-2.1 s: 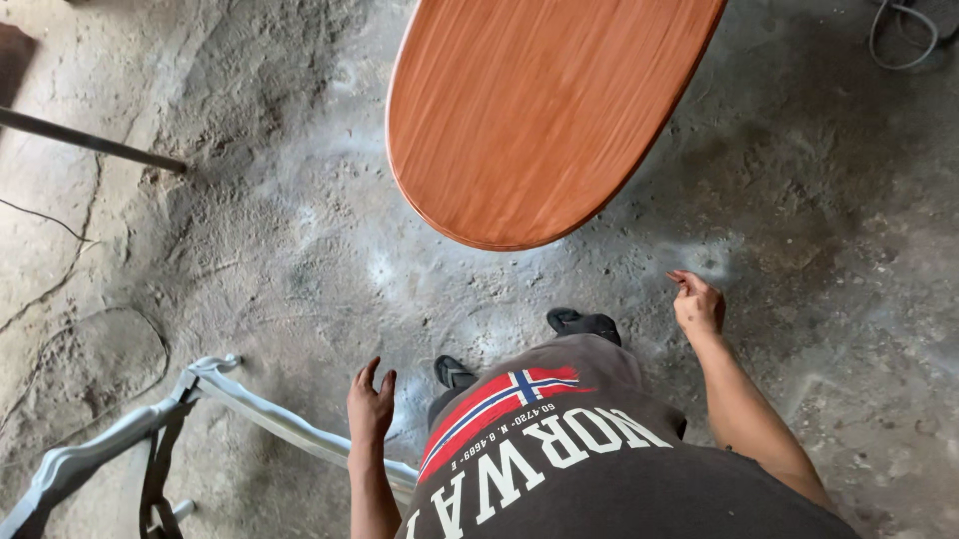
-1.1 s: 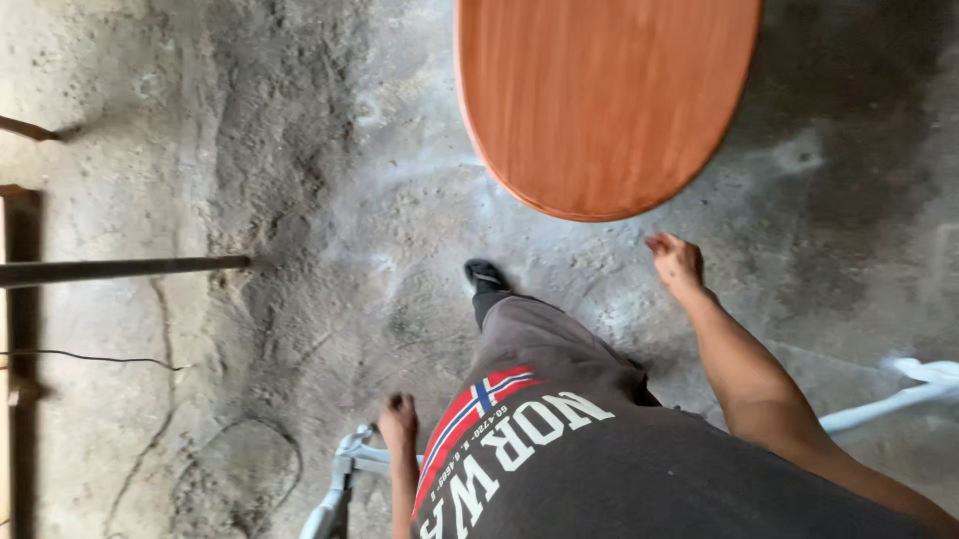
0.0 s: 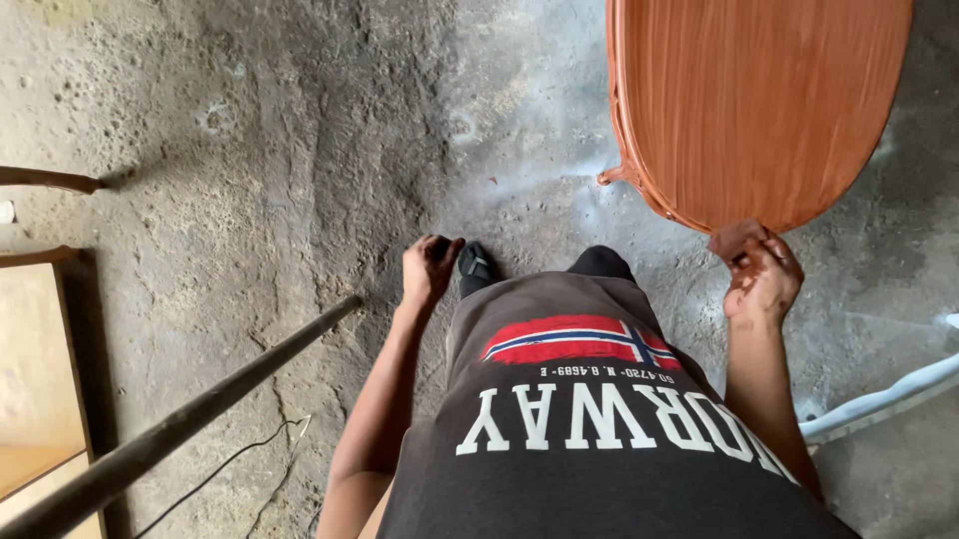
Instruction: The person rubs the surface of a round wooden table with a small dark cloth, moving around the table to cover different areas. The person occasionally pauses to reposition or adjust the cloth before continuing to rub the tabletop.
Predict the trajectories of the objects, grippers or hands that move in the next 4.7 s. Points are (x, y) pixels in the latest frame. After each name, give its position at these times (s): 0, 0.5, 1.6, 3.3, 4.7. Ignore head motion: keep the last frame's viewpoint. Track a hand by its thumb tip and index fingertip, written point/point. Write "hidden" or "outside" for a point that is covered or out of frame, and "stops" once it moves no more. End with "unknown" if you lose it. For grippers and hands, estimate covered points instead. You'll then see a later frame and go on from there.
small dark brown cloth: (734, 241) (629, 191) (653, 109) hidden (629, 45)
left hand: (457, 242)/(447, 248) (398, 229)/(391, 207) (468, 167)/(458, 146) outside (480, 43)/(478, 30)
right hand: (749, 244)/(753, 233) (646, 190)/(639, 185) (666, 100)/(658, 108) outside (645, 68)/(619, 56)

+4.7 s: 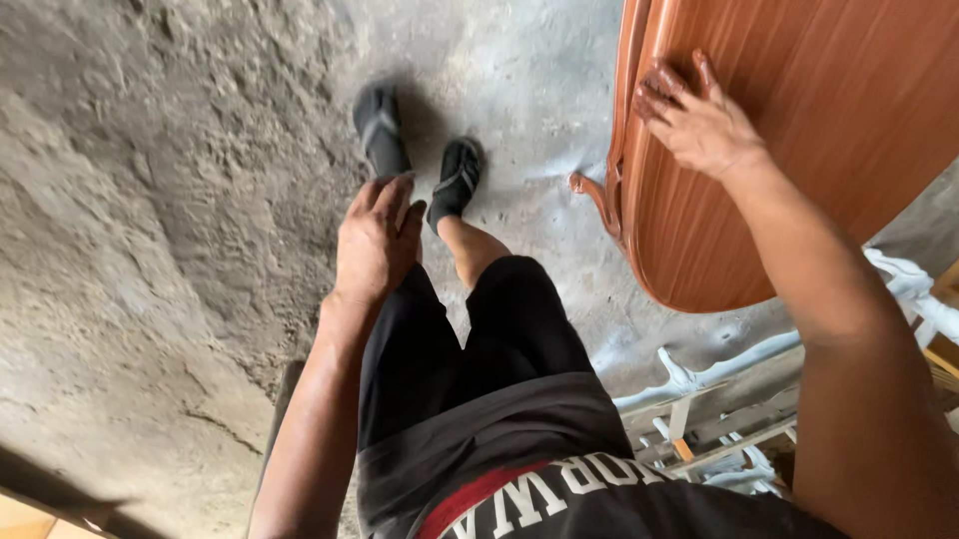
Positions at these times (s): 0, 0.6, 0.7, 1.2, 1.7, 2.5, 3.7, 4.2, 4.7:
small dark brown cloth: (659, 87) (644, 291) (644, 338) outside outside outside (597, 274) (606, 281) (614, 288)
left hand: (420, 210)/(412, 179) (457, 355)/(455, 333) (453, 377)/(452, 357) (482, 480)/(489, 463) (605, 516)/(611, 501) outside (604, 267)/(598, 275) unknown
right hand: (676, 142)/(639, 104) (645, 325)/(630, 301) (647, 363)/(636, 340) outside outside outside (690, 419)/(688, 409) (687, 404)/(684, 395) (691, 407)/(689, 398)

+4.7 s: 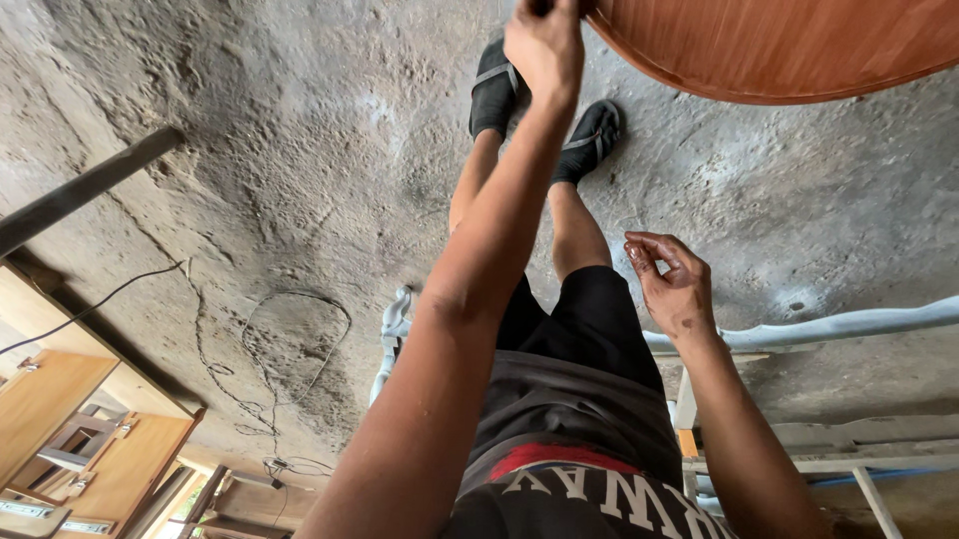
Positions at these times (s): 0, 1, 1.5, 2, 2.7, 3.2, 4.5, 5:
small dark brown cloth: (542, 6) outside (585, 113) (636, 220) (798, 467) outside (467, 231) hidden
left hand: outside/(560, 10) (451, 76)/(455, 43) (407, 103)/(411, 84) (409, 201)/(415, 186) (332, 422)/(299, 393) (320, 445)/(314, 425) outside outside
right hand: (629, 250)/(629, 234) outside outside (632, 220)/(623, 206) (813, 475)/(823, 470) outside (505, 247)/(509, 224) unknown

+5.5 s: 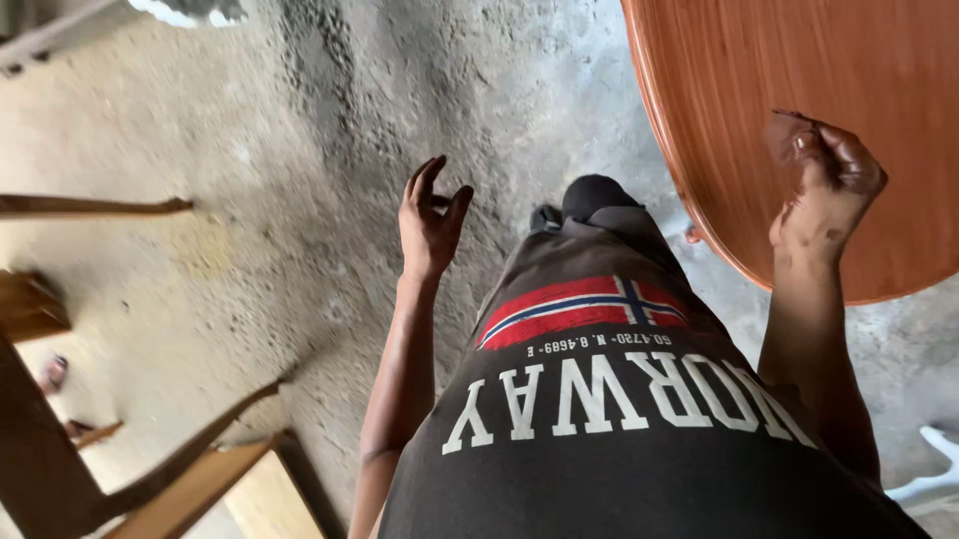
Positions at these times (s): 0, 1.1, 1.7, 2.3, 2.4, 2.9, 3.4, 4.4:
small dark brown cloth: (784, 136) outside outside outside outside outside outside outside
left hand: (468, 189)/(440, 156) outside outside outside outside outside outside outside
right hand: (805, 135)/(813, 126) outside outside outside outside outside outside outside

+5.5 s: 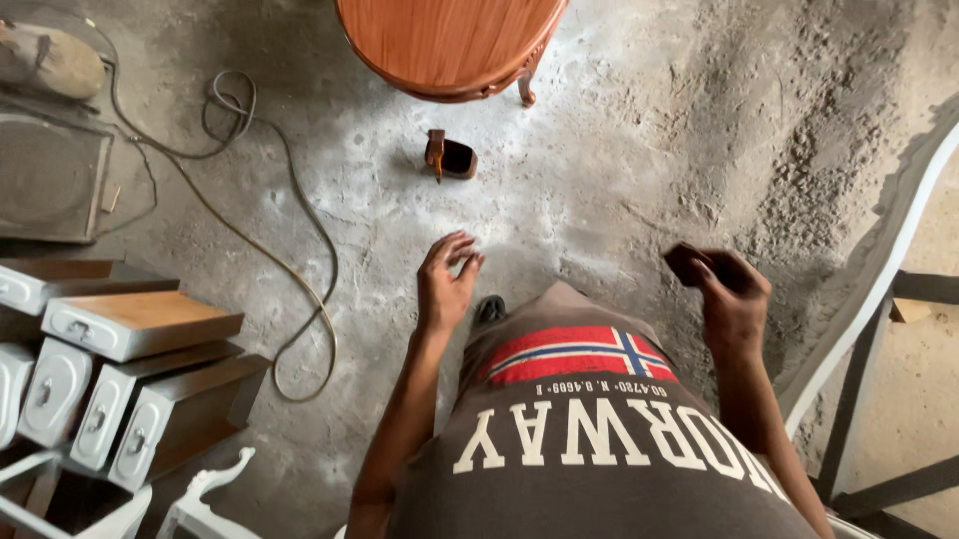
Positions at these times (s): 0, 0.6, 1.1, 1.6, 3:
small dark brown cloth: (685, 264) (637, 279) (621, 251) (592, 256) (614, 232)
left hand: (478, 253)/(470, 235) (450, 261)/(444, 244) (431, 251)/(426, 237) (431, 255)/(431, 242) (454, 234)/(448, 200)
right hand: (694, 260)/(694, 248) (651, 282)/(653, 267) (629, 252)/(634, 246) (599, 255)/(601, 245) (621, 236)/(622, 228)

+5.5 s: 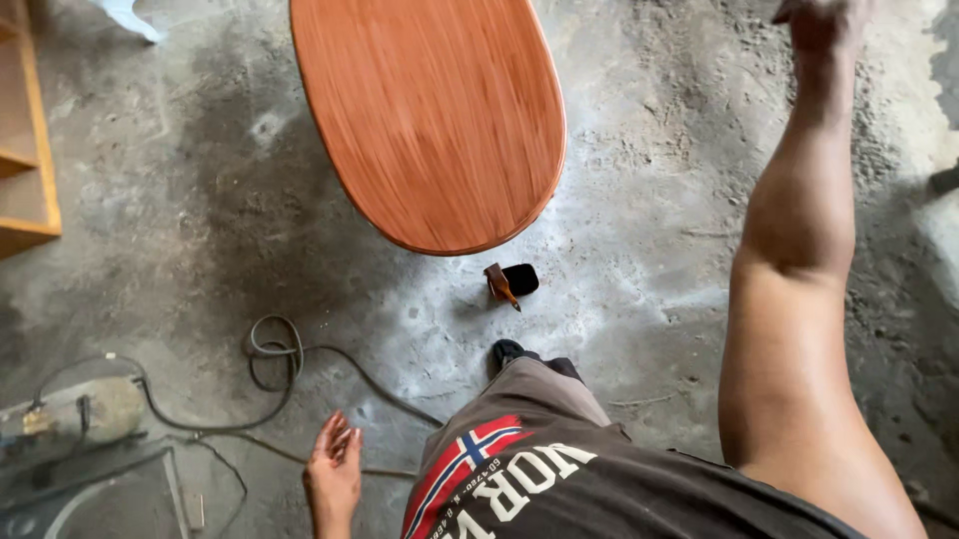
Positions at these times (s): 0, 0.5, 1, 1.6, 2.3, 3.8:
small dark brown cloth: hidden (528, 236) (452, 308) (474, 306) (546, 291) (526, 256)
left hand: (354, 434)/(336, 414) (335, 326)/(333, 306) (339, 306)/(344, 284) (327, 310)/(334, 297) (426, 306)/(430, 308) (428, 291)/(449, 275)

